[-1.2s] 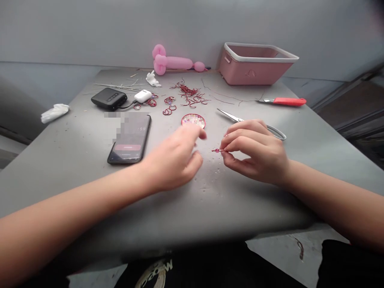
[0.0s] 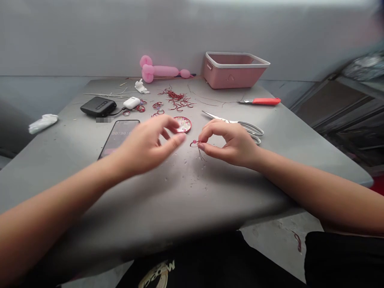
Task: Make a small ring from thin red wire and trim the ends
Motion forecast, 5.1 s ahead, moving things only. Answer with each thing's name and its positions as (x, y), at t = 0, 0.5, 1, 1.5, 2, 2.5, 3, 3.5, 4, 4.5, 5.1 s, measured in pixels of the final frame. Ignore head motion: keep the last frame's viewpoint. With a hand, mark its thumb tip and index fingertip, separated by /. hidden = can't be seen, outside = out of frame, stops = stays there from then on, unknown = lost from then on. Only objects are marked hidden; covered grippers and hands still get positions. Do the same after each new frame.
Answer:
thin red wire ring with bead: (196, 144) (195, 151) (195, 153) (202, 166) (204, 168) (200, 166) (203, 165) (203, 167) (199, 164) (198, 163) (200, 168)
left hand: (184, 137)/(178, 132) (195, 150)/(190, 155) (196, 156)/(193, 158) (199, 163)/(197, 167) (201, 167)/(198, 169) (201, 163)/(195, 166) (207, 164)/(197, 166) (203, 165)/(196, 167) (198, 158)/(195, 161) (201, 153)/(194, 158) (203, 161)/(198, 172)
right hand: (200, 146)/(203, 148) (198, 151)/(197, 153) (199, 153)/(199, 158) (207, 166)/(205, 169) (205, 172)/(204, 174) (205, 166)/(205, 167) (202, 167)/(205, 167) (205, 167)/(203, 169) (197, 163)/(208, 151) (198, 162)/(204, 156) (212, 151)/(207, 159)

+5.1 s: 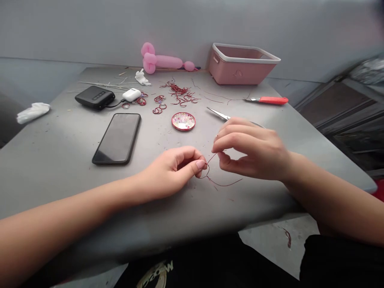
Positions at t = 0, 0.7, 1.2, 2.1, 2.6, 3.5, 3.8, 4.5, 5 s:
thin red wire ring with bead: (206, 170) (207, 173) (209, 172) (204, 158) (205, 158) (203, 162) (205, 158) stops
left hand: (209, 163)/(203, 174) (217, 171)/(202, 176) (206, 175)/(204, 189) (198, 162)/(203, 168) (199, 163)/(210, 165) (196, 160)/(201, 166) (199, 161)/(200, 152) (202, 158)/(199, 157) (210, 154)/(200, 157)
right hand: (219, 152)/(215, 161) (216, 163)/(213, 177) (223, 156)/(222, 169) (208, 164)/(212, 168) (207, 163)/(207, 169) (204, 166)/(205, 166) (208, 157)/(214, 158) (212, 157)/(209, 162) (209, 168)/(207, 159)

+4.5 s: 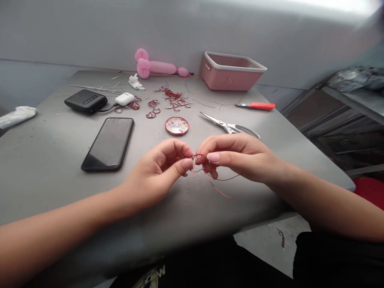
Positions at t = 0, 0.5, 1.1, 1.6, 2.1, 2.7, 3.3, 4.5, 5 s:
thin red wire ring with bead: (199, 162) (196, 164) (202, 174) (200, 173) (204, 180) (198, 174) (201, 179) (202, 163) (204, 178)
left hand: (195, 163)/(192, 162) (202, 160)/(193, 162) (201, 170)/(199, 173) (205, 169)/(197, 178) (201, 174)/(196, 182) (193, 175)/(191, 190) (203, 179)/(196, 195) (196, 165)/(199, 169) (204, 178)/(200, 185)
right hand: (205, 162)/(201, 167) (202, 173)/(199, 164) (203, 180)/(208, 178) (204, 169)/(200, 168) (202, 180)/(205, 182) (206, 165)/(204, 174) (208, 170)/(205, 180) (209, 161)/(206, 160) (204, 182)/(208, 182)

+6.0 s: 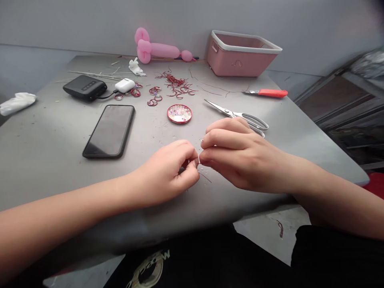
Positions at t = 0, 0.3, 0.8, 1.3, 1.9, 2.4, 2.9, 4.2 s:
thin red wire ring with bead: (198, 162) (199, 159) (204, 162) (201, 163) (204, 162) (208, 170) (207, 176) (204, 159)
left hand: (193, 167)/(191, 173) (195, 156)/(195, 168) (193, 160)/(201, 164) (199, 166)/(199, 168) (203, 163)/(197, 163) (211, 175)/(201, 169) (213, 182)/(201, 184) (200, 163)/(204, 175)
right hand: (207, 158)/(203, 163) (208, 153)/(205, 157) (207, 168)/(205, 167) (203, 159)/(209, 164) (212, 159)/(210, 165) (207, 168)/(213, 172) (212, 167)/(215, 174) (211, 166)/(216, 177)

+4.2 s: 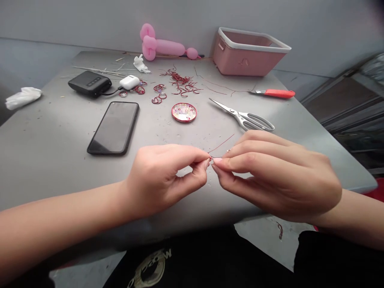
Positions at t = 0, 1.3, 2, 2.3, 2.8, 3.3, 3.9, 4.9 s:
thin red wire ring with bead: (211, 159) (216, 166) (214, 161) (214, 164) (212, 164) (212, 169) (215, 174) (210, 157)
left hand: (207, 162)/(210, 175) (205, 162)/(217, 173) (213, 170)/(212, 171) (212, 161)/(210, 165) (207, 159)/(205, 163) (221, 166)/(209, 179) (218, 170)/(213, 189) (201, 156)/(207, 164)
right hand: (219, 166)/(224, 178) (219, 164)/(217, 169) (218, 156)/(222, 164) (221, 162)/(215, 165) (215, 166)/(214, 168) (217, 165)/(216, 172) (219, 161)/(224, 173) (213, 157)/(214, 157)

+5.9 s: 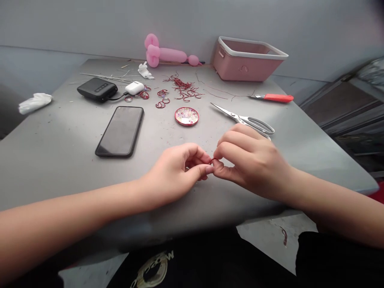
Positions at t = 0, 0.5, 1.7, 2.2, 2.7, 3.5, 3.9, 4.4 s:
thin red wire ring with bead: (212, 163) (209, 157) (217, 170) (216, 172) (213, 164) (209, 163) (205, 154) (202, 153)
left hand: (215, 169)/(209, 168) (213, 151)/(206, 157) (218, 169)/(214, 177) (213, 179)/(216, 188) (207, 168)/(206, 174) (203, 166)/(204, 172) (205, 155)/(205, 162) (202, 158)/(206, 161)
right hand: (211, 157)/(221, 166) (214, 160)/(211, 157) (221, 167)/(226, 173) (220, 171)/(224, 177) (220, 164)/(208, 166) (219, 159)/(215, 167) (216, 159)/(214, 169) (219, 149)/(213, 159)

